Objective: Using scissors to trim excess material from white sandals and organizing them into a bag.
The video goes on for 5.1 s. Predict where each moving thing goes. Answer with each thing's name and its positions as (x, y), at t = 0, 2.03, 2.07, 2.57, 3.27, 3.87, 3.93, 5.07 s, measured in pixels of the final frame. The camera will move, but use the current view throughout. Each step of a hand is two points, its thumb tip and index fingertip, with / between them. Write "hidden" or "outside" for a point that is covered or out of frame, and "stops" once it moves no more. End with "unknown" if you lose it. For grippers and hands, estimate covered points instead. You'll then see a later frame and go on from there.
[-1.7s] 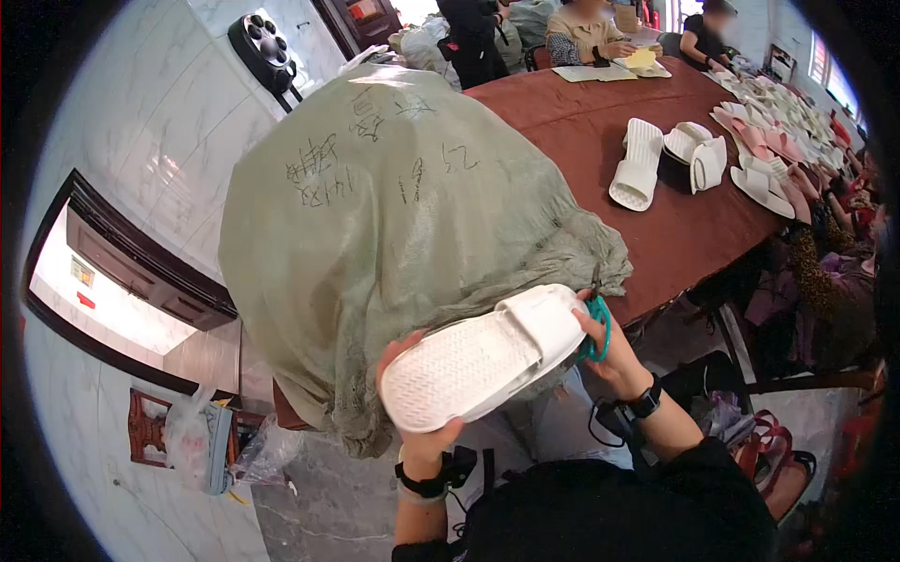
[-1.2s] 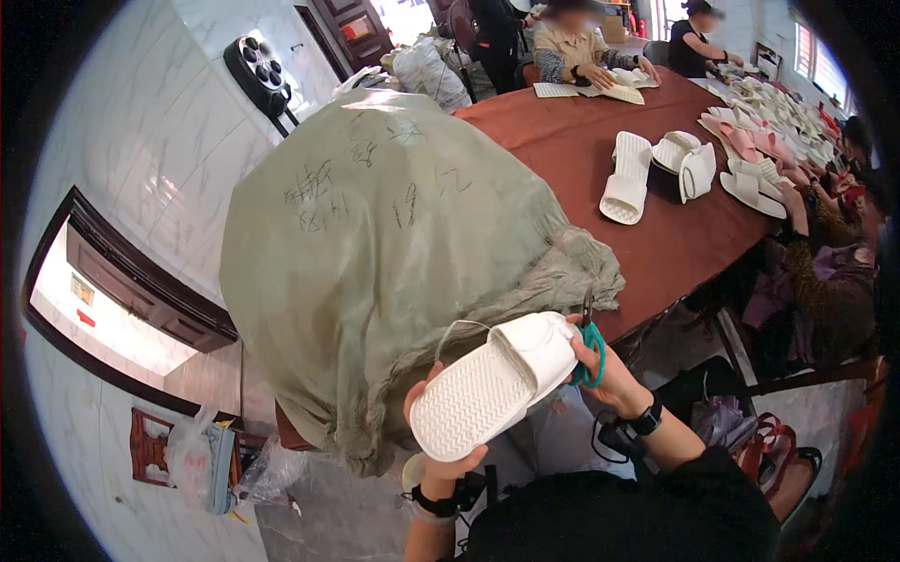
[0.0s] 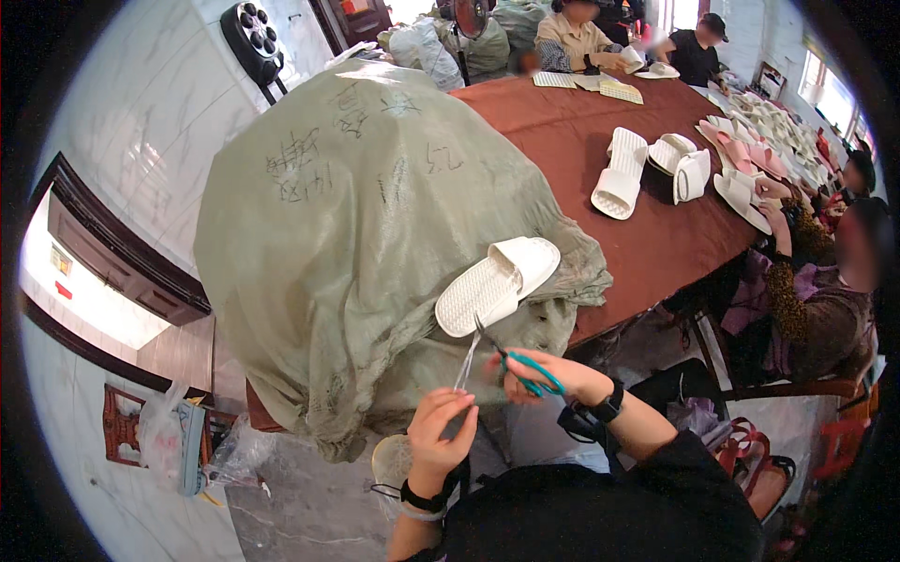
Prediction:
white slide sandal: (498, 285) (421, 347) (425, 346) (425, 340) (425, 335) stops
teal-handled scissors: (517, 364) (475, 340) (479, 340) (470, 339) (535, 339) (797, 291) (800, 306) (581, 338)
thin white plastic string: (465, 365) hidden hidden hidden (485, 340) (703, 307) (707, 319) (325, 487)
left hand: (468, 407)/(466, 397) (405, 414)/(385, 392) (412, 407)/(390, 383) (421, 395)/(394, 367) (421, 388)/(393, 363) (427, 378)/(398, 350) (432, 374)/(400, 344) (314, 508)/(319, 514)
right hand: (508, 359)/(491, 369) (474, 346)/(467, 322) (481, 343)/(471, 324) (477, 348)/(461, 333) (516, 366)/(507, 342) (798, 276)/(806, 269) (796, 286)/(805, 277) (554, 351)/(555, 325)

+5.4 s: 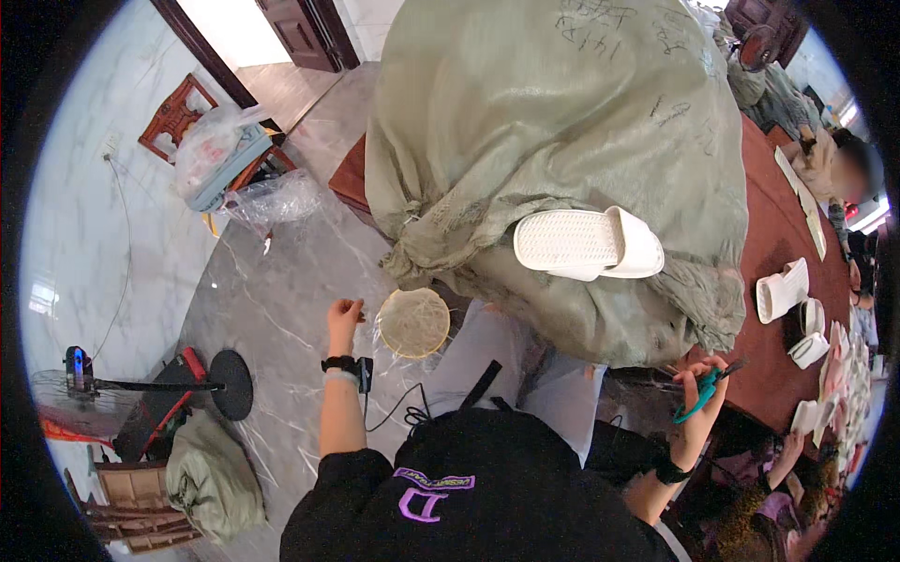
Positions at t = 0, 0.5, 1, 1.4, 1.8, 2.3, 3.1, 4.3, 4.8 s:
white slide sandal: (588, 244) (588, 244) (588, 244) (578, 259) (622, 297) (799, 296) (789, 284) stops
teal-handled scissors: (706, 388) (713, 390) (688, 275) (673, 286) (663, 358) (813, 363) (762, 325) hidden (771, 316)
large green woven sack: (562, 148) (562, 148) (562, 148) (562, 148) (562, 148) (562, 148) (562, 148) (569, 119) (616, 33)
left hand: (360, 300)/(359, 305) (372, 297)/(357, 295) (453, 249)/(443, 224) (526, 254)/(516, 221) (572, 347)/(585, 315) (535, 303)/(536, 266) (473, 309)/(468, 273) (454, 119)/(456, 126) unknown
right hand: (690, 373)/(707, 357) (692, 375)/(708, 359) (665, 267)/(685, 255) (645, 272)/(663, 264) (629, 329)/(637, 324) (812, 331)/(814, 323) (749, 337)/(768, 324) (720, 189)/(717, 184) unknown

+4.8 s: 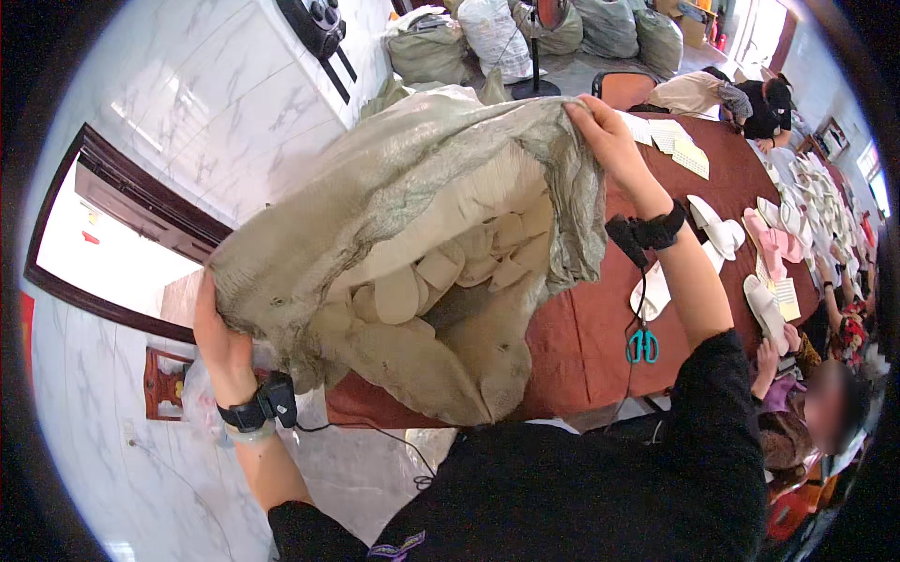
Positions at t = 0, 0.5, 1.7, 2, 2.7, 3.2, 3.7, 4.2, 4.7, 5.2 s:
large green woven sack: (415, 239) (430, 251) (405, 252) (404, 242) (434, 272) (448, 246) (449, 247) (442, 238) (443, 261) (486, 270)
left hand: (214, 276)/(230, 256) (535, 332)/(548, 320) (293, 227)/(294, 243) (297, 247)/(298, 251) (251, 307)/(262, 304) (306, 246)/(310, 259) (302, 244)/(307, 256) (274, 266)/(283, 265) (263, 384)/(277, 373) (176, 296)/(182, 287)
right hand: (567, 114)/(566, 121) (537, 190)/(529, 168) (453, 117)/(457, 115) (457, 187)/(460, 183) (591, 187)/(588, 183) (556, 133)/(578, 135) (560, 142)/(575, 152) (545, 140)/(549, 149) (571, 169)/(574, 170) (678, 331)/(676, 326)

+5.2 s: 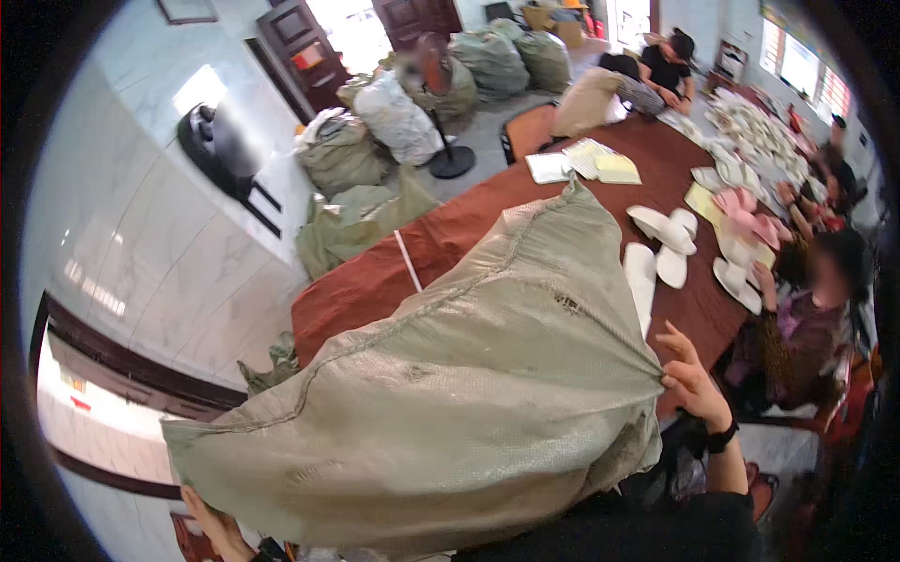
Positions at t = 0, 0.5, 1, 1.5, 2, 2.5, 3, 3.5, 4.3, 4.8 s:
large green woven sack: (457, 393) (481, 381) (489, 356) (463, 349) (453, 351) (435, 409) (314, 384) (306, 360) (384, 366) (360, 398)
left hand: (185, 486)/(187, 474) (283, 458)/(300, 437) (392, 539)/(399, 536) (377, 532)/(375, 520) (321, 501)/(297, 477) (251, 459)/(258, 444) (155, 371)/(140, 357) (122, 395)/(123, 377) (235, 432)/(238, 418) (145, 363)/(152, 329)
right hand: (663, 371)/(659, 366) (592, 306)/(596, 309) (533, 192)/(543, 194) (481, 225)/(485, 230) (503, 211)/(504, 217) (629, 186)/(609, 212) outside outside (533, 283)/(548, 279) (418, 160)/(442, 177)

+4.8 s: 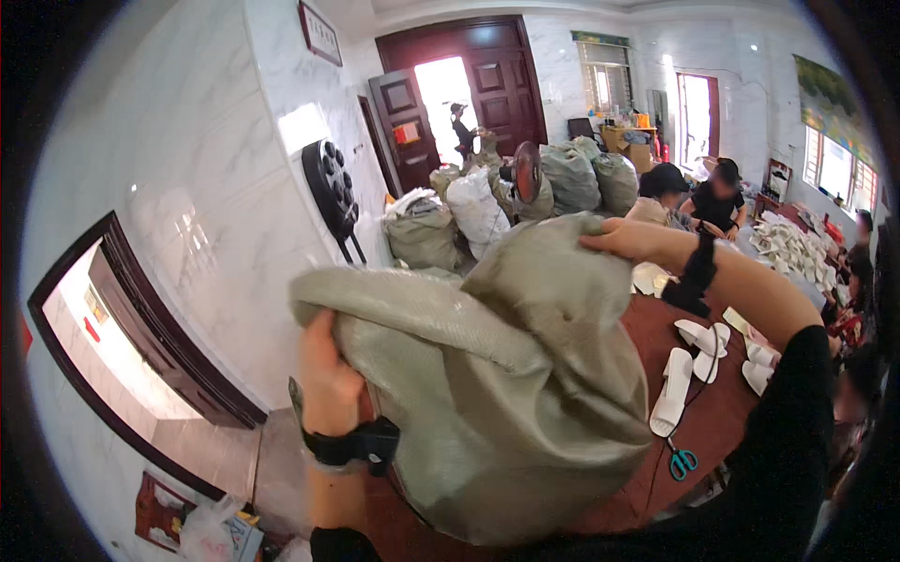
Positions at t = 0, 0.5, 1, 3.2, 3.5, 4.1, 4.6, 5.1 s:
large green woven sack: (499, 386) (501, 386) (429, 345) (490, 351) (501, 340) (512, 396) (507, 397) (521, 386)
left hand: (329, 296)/(341, 277) (297, 332)/(309, 324) (235, 316)/(233, 297) (347, 437)/(342, 417) (363, 424)/(360, 400) (413, 418)/(414, 407) (382, 464)/(373, 449) (408, 475)/(406, 453)
right hand: (578, 240)/(579, 256) (593, 155)/(584, 161) (612, 17)/(598, 17) (464, 187)/(458, 185) (484, 163)/(481, 159) (547, 343)/(531, 310) (566, 383)/(574, 362) (581, 419)/(583, 388)

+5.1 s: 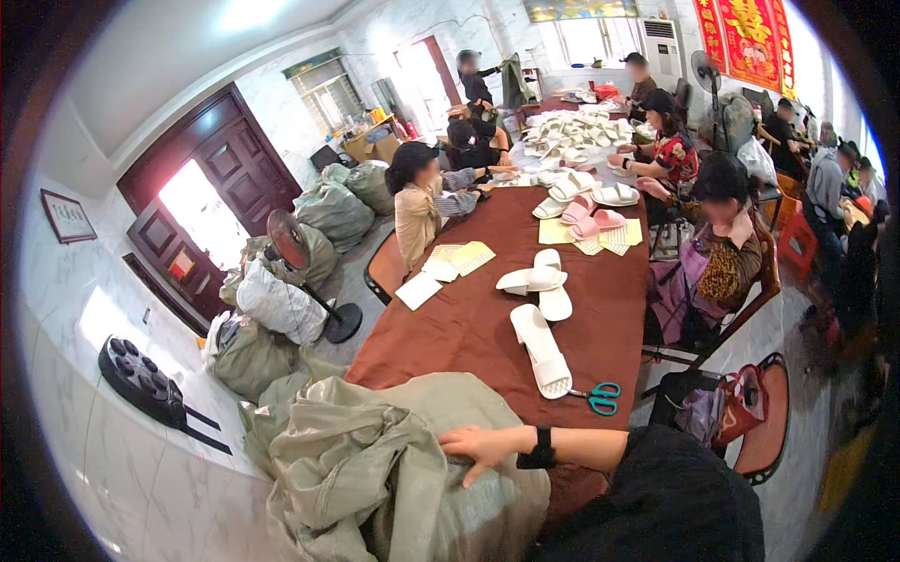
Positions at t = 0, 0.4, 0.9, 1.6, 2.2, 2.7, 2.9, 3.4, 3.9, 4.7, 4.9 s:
large green woven sack: (401, 471) (404, 494) (368, 507) (383, 512) (368, 498) (395, 501) (395, 501) (393, 494) (410, 510) stops
bundle of white sandals: hidden hidden hidden (490, 506) (490, 506) (490, 506) (484, 512) (488, 527) stops
right hand: (462, 482)/(439, 454) (470, 465)/(458, 442) (506, 451)/(503, 448) (463, 446)/(478, 441) (422, 447)/(435, 450) (550, 430)/(543, 404) (544, 468)/(541, 436) (516, 493)/(511, 449) (566, 454)/(552, 442) (603, 466)/(602, 463) (593, 469)/(595, 464)

